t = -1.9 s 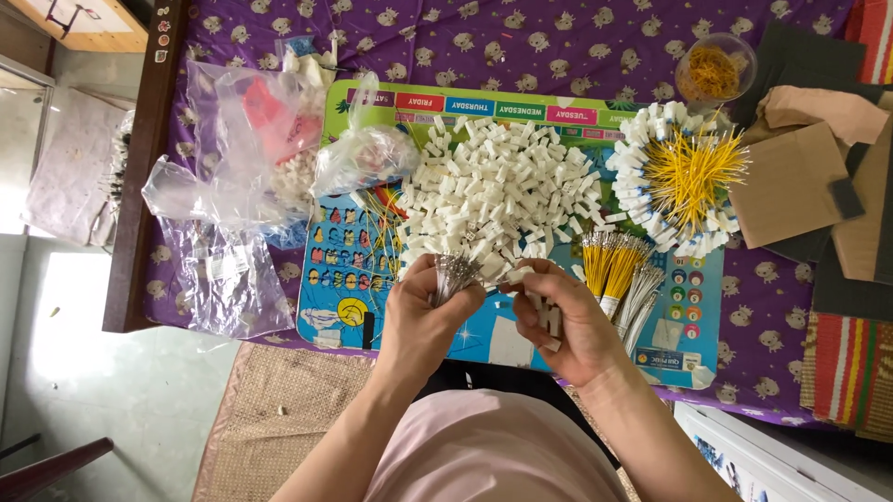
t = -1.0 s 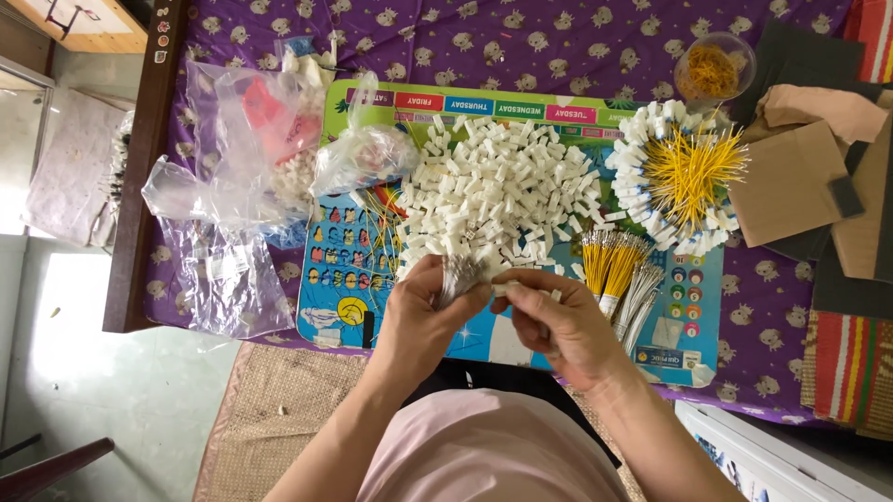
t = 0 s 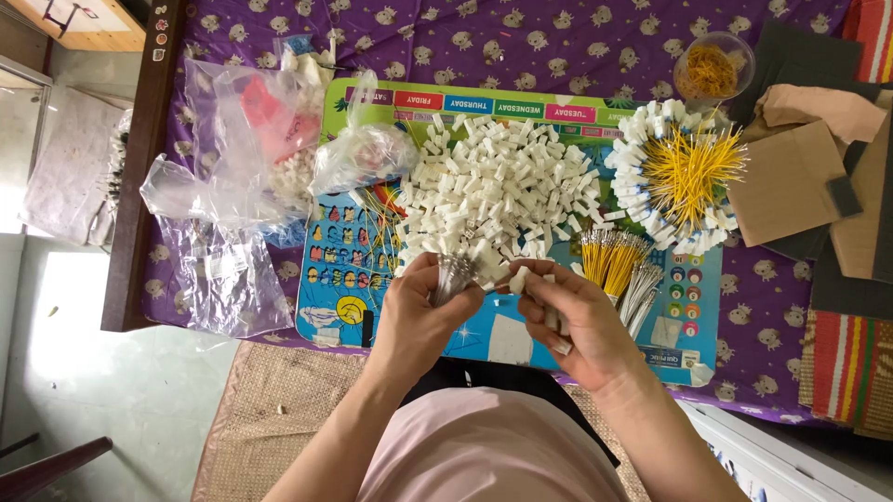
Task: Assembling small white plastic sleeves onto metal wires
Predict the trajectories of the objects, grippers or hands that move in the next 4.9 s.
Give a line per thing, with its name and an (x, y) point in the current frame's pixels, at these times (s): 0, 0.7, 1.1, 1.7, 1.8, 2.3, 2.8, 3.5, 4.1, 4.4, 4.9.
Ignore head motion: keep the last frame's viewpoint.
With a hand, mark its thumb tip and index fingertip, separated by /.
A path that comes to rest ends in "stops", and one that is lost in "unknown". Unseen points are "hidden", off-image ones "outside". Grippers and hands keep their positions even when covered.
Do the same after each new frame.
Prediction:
handful of white plastic sleeves: (547, 310) (546, 296) (537, 303) (551, 294) (549, 293) (559, 324) (556, 321) (546, 316) (544, 302) (532, 293) (537, 296)
right hand: (529, 279)/(512, 267) (511, 311)/(511, 290) (506, 317)/(502, 298) (500, 283)/(496, 274) (503, 285)/(498, 279) (531, 302)/(514, 284) (528, 281)/(519, 263) (506, 300)/(504, 285) (552, 286)/(535, 277) (509, 289)/(499, 281) (520, 281)/(506, 281)

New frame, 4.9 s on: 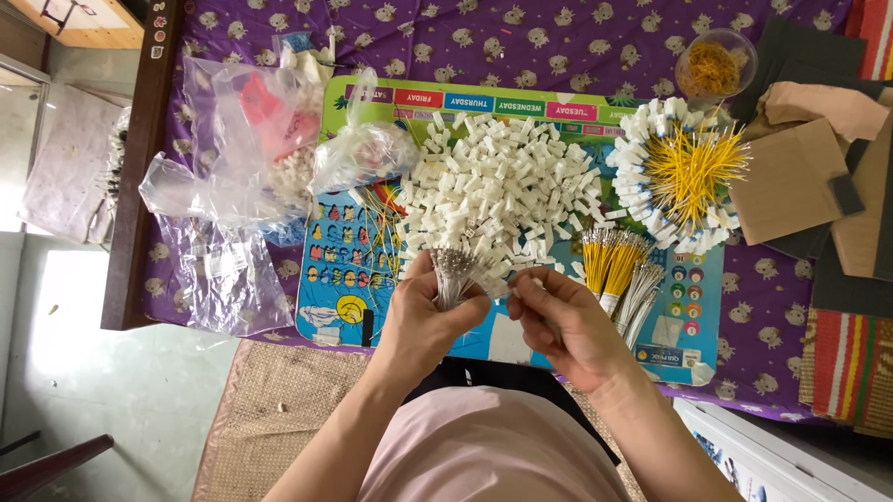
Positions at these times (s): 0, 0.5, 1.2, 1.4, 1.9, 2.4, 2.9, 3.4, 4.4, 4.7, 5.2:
bundle of white metal-tipped wires: (449, 283) (460, 285) (447, 274) (449, 281) (457, 286) (464, 288) (460, 285) (452, 276) (461, 285) (469, 286) (471, 288)
handful of white plastic sleeves: (539, 296) (522, 300) (537, 288) (554, 310) (544, 316) (553, 312) (555, 313) (549, 303) (539, 287) (538, 291) (531, 288)
left hand: (482, 303)/(479, 309) (486, 309)/(479, 310) (475, 277)/(477, 288) (481, 289)/(474, 302) (482, 306)/(471, 319) (482, 313)/(469, 327) (480, 306)/(467, 317) (475, 276)/(467, 307) (479, 306)/(477, 320) (490, 311)/(491, 322) (492, 309)/(494, 323)
right hand: (521, 281)/(507, 280) (525, 277)/(510, 301) (544, 269)/(526, 267) (535, 288)/(530, 269) (522, 295)/(509, 275) (507, 310)/(497, 294) (505, 313)/(495, 297) (530, 290)/(518, 271) (555, 282)/(535, 261) (545, 293)/(531, 269) (538, 288)/(530, 269)

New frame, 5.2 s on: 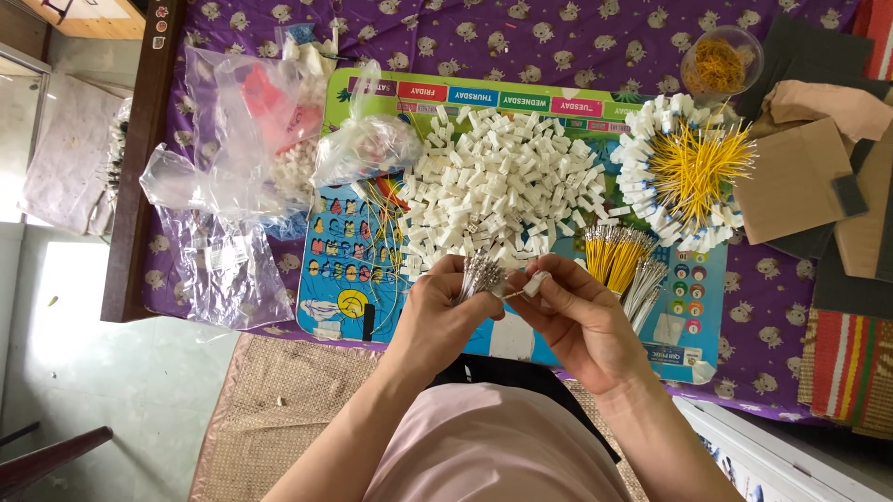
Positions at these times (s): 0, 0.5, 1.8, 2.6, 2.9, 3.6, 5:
bundle of white metal-tipped wires: (474, 283) (471, 285) (465, 280) (468, 274) (470, 276) (397, 279) (454, 342)
left hand: (496, 305)/(497, 319) (510, 299)/(507, 325) (498, 296)/(489, 306) (486, 290)/(481, 292) (489, 296)/(484, 298) (420, 271)/(423, 290) (472, 325)/(472, 327)
right hand: (542, 284)/(534, 265) (536, 289)/(545, 281) (519, 281)/(514, 290) (519, 297)/(504, 285) (512, 300)/(498, 288) (505, 270)/(530, 229) (562, 225)/(554, 215)

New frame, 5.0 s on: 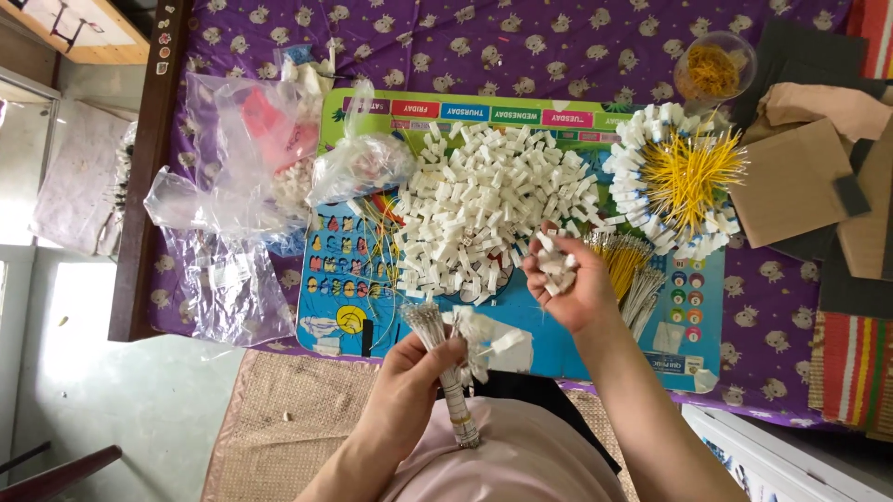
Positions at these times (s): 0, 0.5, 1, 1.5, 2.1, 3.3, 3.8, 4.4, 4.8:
bundle of white metal-tipped wires: (444, 360) (444, 356) (441, 346) (439, 336) (430, 323) (441, 335) (444, 351) (456, 353) (460, 350)
handful of white plastic sleeves: (554, 265) (547, 269) (547, 271) (539, 280) (539, 308) (536, 335) (541, 342) (560, 338) (554, 338)
left hand: (461, 342)/(462, 344) (469, 345)/(467, 346) (463, 330)/(463, 339) (465, 317)/(464, 330) (461, 309)/(433, 346) (472, 329)/(448, 358) (465, 334)/(477, 336) (489, 349)/(484, 359) (488, 346)/(487, 355)
right hand: (551, 238)/(544, 228) (540, 239)/(522, 230) (540, 243)/(516, 224) (532, 249)/(522, 238) (523, 283)/(517, 276) (493, 327)/(477, 323) (498, 334)/(482, 330) (554, 295)/(532, 310) (545, 332)/(531, 312)

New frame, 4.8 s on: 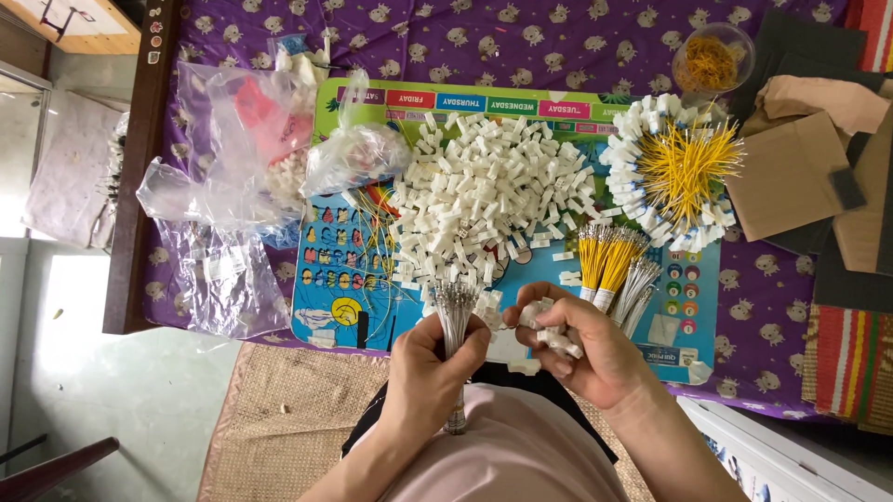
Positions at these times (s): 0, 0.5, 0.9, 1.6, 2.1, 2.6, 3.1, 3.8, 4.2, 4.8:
bundle of white metal-tipped wires: (455, 339) (459, 320) (460, 309) (467, 301) (470, 295) (472, 295) (459, 333) (454, 342) stops
handful of white plastic sleeves: (550, 328) (549, 314) (547, 313) (543, 307) (539, 308) (532, 321) (583, 297) (559, 324) (561, 317) (549, 320)
left hand: (483, 335)/(483, 344) (483, 319)/(480, 325) (483, 304)/(462, 328) (487, 298)/(479, 304) (484, 297)/(472, 309) (493, 300)/(468, 321) (475, 313)/(487, 311) (492, 331)/(487, 337) (486, 341)/(480, 351) (490, 330)/(490, 326)
right hand: (540, 322)/(526, 302) (541, 278)/(515, 287) (537, 290)/(508, 274) (540, 285)/(516, 270) (539, 285)/(513, 271) (517, 294)/(498, 282) (586, 258)/(556, 261) (525, 313)/(503, 301) (531, 299)/(515, 295) (509, 318)/(507, 314)

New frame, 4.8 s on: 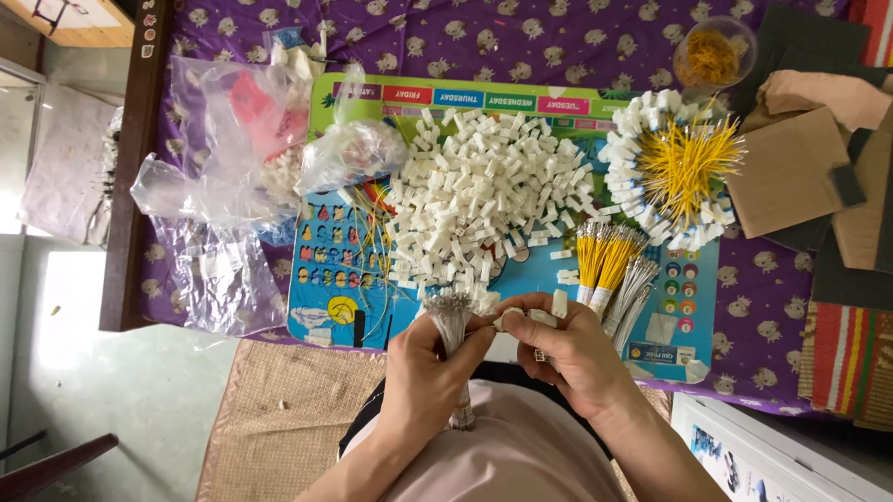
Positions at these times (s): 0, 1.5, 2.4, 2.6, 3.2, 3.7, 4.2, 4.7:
handful of white plastic sleeves: (546, 321) (566, 320) (562, 325) (562, 326) (578, 337) (572, 343) (562, 351) (569, 352)
left hand: (486, 331)/(486, 326) (483, 330)/(469, 345) (488, 336)/(473, 351) (488, 337)/(467, 355) (484, 333)/(499, 322) (485, 336)/(477, 348) (487, 331)/(473, 353) (487, 344)/(484, 351)
right hand: (505, 318)/(503, 314) (530, 322)/(508, 318) (519, 326)/(499, 323) (522, 332)/(503, 329) (548, 311)/(533, 292) (531, 324)/(515, 325) (517, 331)/(494, 324) (524, 319)/(512, 328)

